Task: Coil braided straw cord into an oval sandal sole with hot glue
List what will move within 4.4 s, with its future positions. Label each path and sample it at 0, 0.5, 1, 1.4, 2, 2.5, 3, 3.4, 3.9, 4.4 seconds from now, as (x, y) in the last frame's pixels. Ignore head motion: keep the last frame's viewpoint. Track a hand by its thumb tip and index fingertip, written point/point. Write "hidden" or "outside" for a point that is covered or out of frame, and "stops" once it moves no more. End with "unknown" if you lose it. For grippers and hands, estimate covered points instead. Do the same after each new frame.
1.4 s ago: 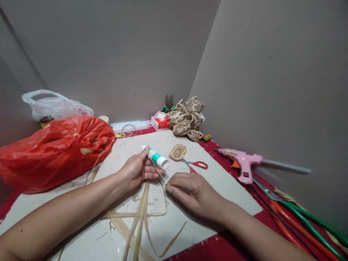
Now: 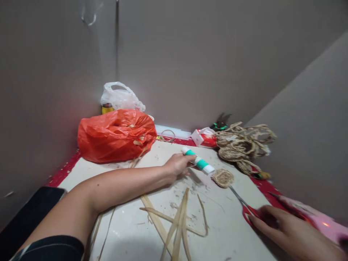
white and green thread spool: (198, 162) (203, 158) (207, 163) (207, 162) (216, 171) (214, 173) (206, 163) (212, 169) (273, 176) (278, 170)
red-handled scissors: (270, 215) (305, 232) (231, 209) (228, 211) (221, 196) (222, 198) (272, 230) (276, 237) stops
left hand: (196, 157)/(196, 160) (200, 154)/(199, 158) (205, 156)/(203, 161) (204, 156)/(202, 161) (209, 162)/(209, 171) (209, 163)/(209, 175) (203, 156)/(203, 166) (211, 162)/(207, 169) (213, 168)/(210, 172) (210, 159)/(209, 171)

